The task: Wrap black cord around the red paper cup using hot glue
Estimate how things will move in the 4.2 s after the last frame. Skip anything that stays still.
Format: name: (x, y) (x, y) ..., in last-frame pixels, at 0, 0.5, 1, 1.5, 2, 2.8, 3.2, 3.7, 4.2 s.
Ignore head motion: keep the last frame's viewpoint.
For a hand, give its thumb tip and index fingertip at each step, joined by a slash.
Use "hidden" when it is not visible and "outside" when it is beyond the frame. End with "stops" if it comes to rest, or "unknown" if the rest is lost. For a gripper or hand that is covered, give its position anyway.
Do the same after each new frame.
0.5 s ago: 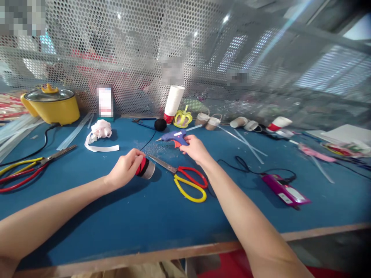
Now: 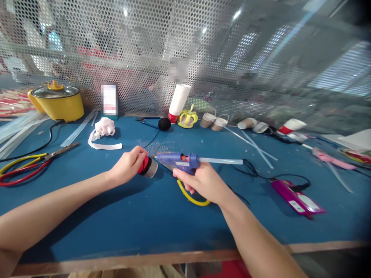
blue hot glue gun: (181, 160) (173, 172) (169, 178) (173, 171) (173, 173) (175, 168) (175, 166) (172, 173) (177, 156)
right hand: (174, 171)/(179, 179) (169, 177)/(172, 181) (168, 181)/(171, 186) (170, 177)/(172, 179) (170, 178)/(174, 182) (171, 175)/(173, 178) (171, 173)/(172, 175) (169, 179)/(174, 184) (172, 166)/(177, 173)

